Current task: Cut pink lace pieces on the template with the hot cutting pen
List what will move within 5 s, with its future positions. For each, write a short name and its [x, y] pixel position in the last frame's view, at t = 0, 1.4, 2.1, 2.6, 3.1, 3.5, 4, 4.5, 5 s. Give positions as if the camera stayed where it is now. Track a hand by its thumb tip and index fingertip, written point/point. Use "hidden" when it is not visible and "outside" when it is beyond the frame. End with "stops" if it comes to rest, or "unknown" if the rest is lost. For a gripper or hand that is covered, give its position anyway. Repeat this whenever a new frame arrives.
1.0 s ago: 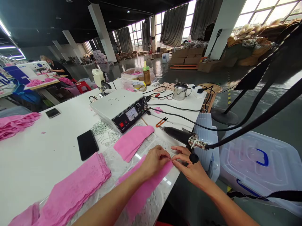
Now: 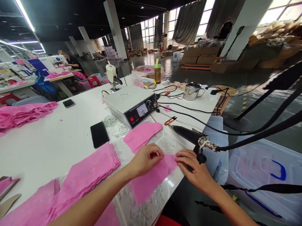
black hot cutting pen: [191, 136] [191, 136] [191, 136] [191, 136] [191, 136] [191, 136] [191, 136] [195, 137] [222, 134]
left hand: [161, 159]/[164, 160] outside outside [135, 194]/[141, 177] [132, 197]/[139, 183] [135, 200]/[138, 182] [136, 192]/[143, 179] [157, 178]/[167, 165] [158, 178]/[167, 166]
right hand: [179, 162]/[176, 162] outside [155, 180]/[142, 183] [175, 154]/[172, 152] stops

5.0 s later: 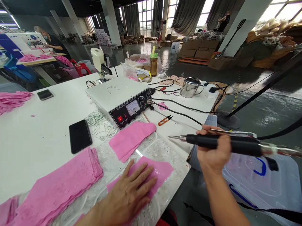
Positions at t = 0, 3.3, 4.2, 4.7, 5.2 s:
black hot cutting pen: [224, 144] [163, 211] outside outside outside
left hand: [147, 193]/[158, 178] outside/[129, 215] outside/[128, 214] outside outside
right hand: [220, 135]/[209, 130] [175, 214]/[155, 201] outside/[144, 225] unknown

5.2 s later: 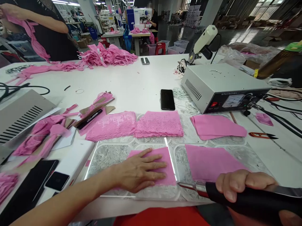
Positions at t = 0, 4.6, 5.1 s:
left hand: [154, 185]/[165, 178] [115, 177]/[122, 172] [123, 178]/[131, 168]

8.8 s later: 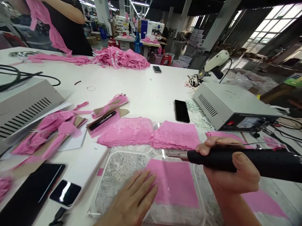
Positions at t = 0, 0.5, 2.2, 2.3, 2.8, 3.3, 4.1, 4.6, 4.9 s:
black hot cutting pen: [238, 161] [282, 175] [240, 166] [235, 163] [205, 160] [201, 159] [191, 170] [184, 178] [180, 180]
left hand: [145, 199]/[158, 188] [177, 197]/[185, 183] [153, 205]/[160, 191] [138, 206]/[148, 194] [125, 215]/[136, 203] [125, 216]/[136, 203] [123, 225]/[133, 210] outside/[133, 213] outside/[134, 215]
right hand: [235, 154]/[222, 145] [283, 169]/[265, 158] [246, 158]/[234, 152] [230, 155]/[218, 148] [197, 153]/[189, 147] [191, 151]/[187, 149] [187, 163]/[180, 158] [182, 172]/[174, 165] [179, 174]/[173, 167]

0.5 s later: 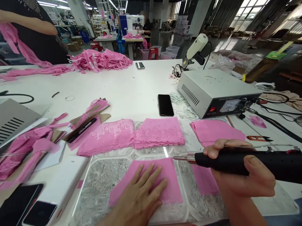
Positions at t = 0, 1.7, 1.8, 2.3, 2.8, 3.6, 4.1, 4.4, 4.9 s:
black hot cutting pen: [243, 163] [202, 160] [192, 160] [163, 162] [161, 161] [148, 175] [138, 186] [134, 190] [110, 210]
left hand: [159, 197]/[167, 181] [131, 211]/[139, 196] [116, 215]/[127, 201] outside/[115, 212] outside/[116, 212] outside/[112, 220] outside/[112, 222] outside/[113, 225] outside/[111, 225]
right hand: [244, 156]/[229, 147] [207, 151]/[197, 146] [187, 152]/[179, 145] [156, 155]/[151, 149] [153, 153]/[150, 151] [145, 168]/[141, 163] [135, 180]/[131, 173] [132, 184]/[130, 175] [107, 205]/[106, 193]

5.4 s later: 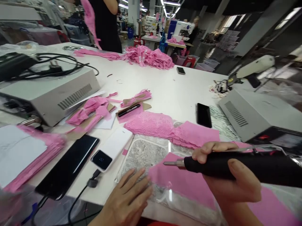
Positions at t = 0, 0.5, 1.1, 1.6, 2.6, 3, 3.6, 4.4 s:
black hot cutting pen: [236, 168] outside [269, 164] [293, 170] outside outside outside outside
left hand: [139, 196]/[153, 190] [158, 181]/[168, 176] [160, 181]/[169, 176] [163, 184]/[168, 176] [158, 179]/[166, 174] [158, 180]/[165, 174] [158, 181]/[167, 174] [164, 182]/[173, 178]
right hand: [231, 160]/[218, 153] outside/[287, 169] [255, 156]/[244, 150] [277, 163]/[263, 155] outside outside outside outside

